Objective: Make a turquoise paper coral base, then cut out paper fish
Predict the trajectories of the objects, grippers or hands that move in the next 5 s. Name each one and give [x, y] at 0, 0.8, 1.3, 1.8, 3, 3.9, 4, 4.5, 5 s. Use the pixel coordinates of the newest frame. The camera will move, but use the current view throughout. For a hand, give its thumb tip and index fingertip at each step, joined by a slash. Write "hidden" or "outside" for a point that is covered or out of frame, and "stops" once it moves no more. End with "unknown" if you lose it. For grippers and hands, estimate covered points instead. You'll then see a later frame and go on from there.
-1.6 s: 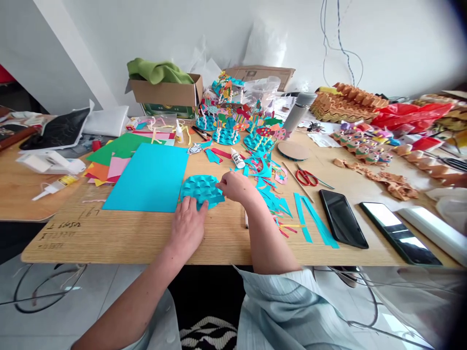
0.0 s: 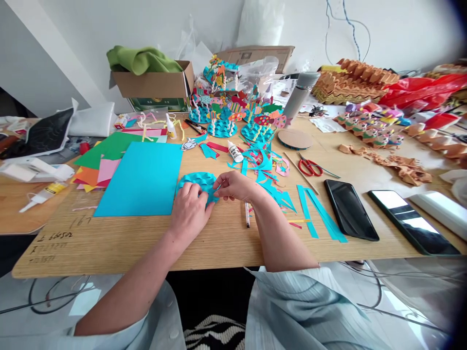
left hand: [211, 202]/[206, 201] [208, 201]/[208, 203] [209, 202]/[207, 204] [195, 207]/[202, 204] [200, 218]/[204, 203] [201, 219]/[205, 204] [202, 219]/[207, 204] [209, 218]/[213, 202] [209, 220]/[214, 202]
right hand: [215, 196]/[214, 191] [217, 198]/[218, 197] [217, 200]/[218, 196] [217, 199]/[218, 195] [218, 199]/[220, 197] [218, 199]/[220, 197] [218, 200]/[220, 197] [217, 199]/[219, 196] [222, 186]/[216, 187]

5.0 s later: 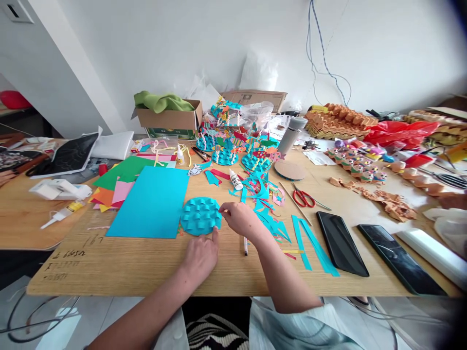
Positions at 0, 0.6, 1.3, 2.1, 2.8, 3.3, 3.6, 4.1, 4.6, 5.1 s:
round turquoise paper base with wavy strips: [201, 216] [201, 217] [203, 218] [201, 216] [201, 216] [201, 216] [201, 216] [201, 216] [200, 215] [213, 203]
left hand: [210, 246]/[216, 228] [209, 245]/[216, 230] [212, 251]/[221, 233] [194, 253]/[205, 237] [171, 241]/[177, 223] [175, 228]/[173, 210] [179, 226]/[175, 209] [179, 225]/[175, 209] [178, 226]/[174, 210] [178, 212]/[175, 199]
right hand: [224, 214]/[219, 215] [224, 231]/[215, 228] [221, 229]/[220, 235] [227, 226]/[217, 223] [223, 229]/[217, 232] [230, 221]/[221, 214] [230, 215]/[226, 204] [227, 212]/[224, 204] [220, 208]/[223, 203] [231, 200]/[234, 193]

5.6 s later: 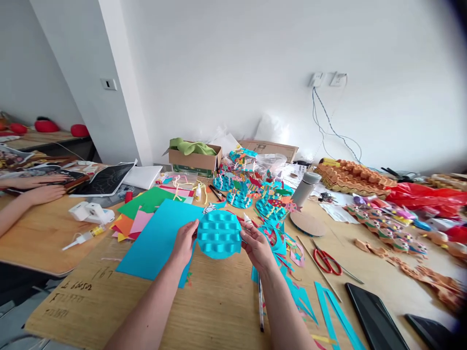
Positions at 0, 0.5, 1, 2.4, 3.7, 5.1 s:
round turquoise paper base with wavy strips: [220, 234] [218, 240] [220, 246] [222, 258] [219, 249] [225, 270]
left hand: [201, 219]/[202, 225] [203, 225]/[200, 231] [205, 228]/[203, 233] [210, 234]/[206, 240] [206, 230]/[203, 235] [166, 224]/[161, 218]
right hand: [241, 231]/[240, 222] [240, 234]/[238, 227] [242, 235]/[238, 232] [239, 235]/[241, 246] [241, 233]/[242, 248] [240, 248]/[241, 256]

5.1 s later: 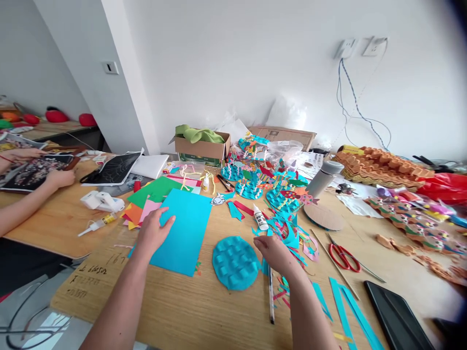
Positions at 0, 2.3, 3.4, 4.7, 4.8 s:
large turquoise paper sheet: [177, 230] [178, 212] [254, 204] [246, 232] [246, 234]
left hand: [174, 216]/[169, 210] [160, 204]/[162, 198] [178, 231]/[185, 224] [177, 232]/[186, 219] [175, 233]/[185, 220]
right hand: [251, 241]/[252, 249] [202, 200]/[203, 201] [276, 204]/[275, 194] [271, 226]/[269, 213] [270, 228]/[270, 215]

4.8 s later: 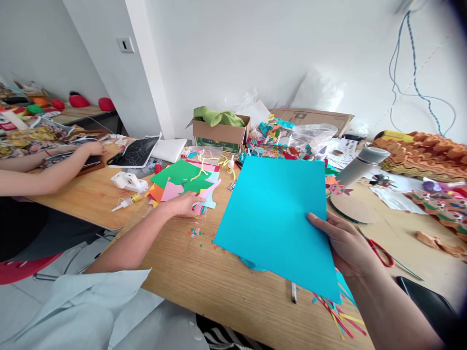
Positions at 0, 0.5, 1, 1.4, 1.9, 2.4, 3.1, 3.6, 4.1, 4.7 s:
large turquoise paper sheet: [277, 219] [274, 223] [270, 224] [269, 225] [270, 226] [272, 227] [271, 227] [251, 228] [220, 198] [198, 190]
stack of colored paper with green top sheet: [182, 180] [182, 180] [182, 180] [182, 180] [182, 180] [182, 180] [184, 181] [178, 178] [179, 170] [181, 169]
pale lilac paper scrap: [211, 191] [211, 191] [211, 190] [220, 195] [220, 195] [220, 195] [217, 194] hidden hidden hidden
left hand: [197, 214]/[205, 202] [196, 213]/[204, 205] [198, 206]/[206, 198] [201, 207]/[209, 187] [200, 206]/[204, 190] [201, 203]/[205, 189] [203, 202]/[203, 199] [186, 188]/[185, 182] [175, 178]/[173, 171] [180, 175]/[178, 168]
right hand: [305, 214]/[301, 201] [301, 217]/[297, 205] [295, 220]/[293, 206] [295, 221]/[292, 207] [297, 218]/[291, 206] [298, 220]/[292, 208] [297, 220]/[291, 208] [274, 217]/[270, 211] [237, 193]/[235, 187] [207, 181]/[207, 183]

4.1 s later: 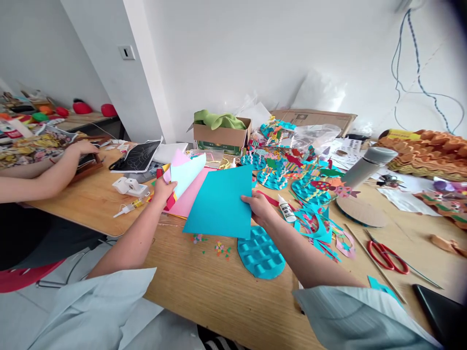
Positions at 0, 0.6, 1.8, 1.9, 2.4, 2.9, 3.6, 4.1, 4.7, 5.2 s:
large turquoise paper sheet: [222, 202] [199, 194] [199, 214] stops
stack of colored paper with green top sheet: [180, 175] [182, 174] [185, 182] [184, 182] stops
pale lilac paper scrap: hidden hidden [218, 191] [218, 191] [207, 202] [203, 200] [208, 194] stops
left hand: [176, 182]/[174, 176] [181, 179]/[180, 173] [194, 201]/[202, 190] [193, 203]/[202, 191] [196, 201]/[197, 193] [197, 201]/[198, 195] [197, 203]/[198, 199] [194, 209]/[196, 204] [190, 212]/[195, 210] [195, 219]/[198, 215]
right hand: [239, 198]/[237, 191] [208, 185]/[208, 187] [213, 196]/[214, 199] [221, 200]/[223, 202] [210, 220]/[207, 222] [203, 219]/[199, 211] [201, 222]/[199, 210] [200, 222]/[200, 210] [202, 219]/[201, 211] [201, 217]/[201, 211]

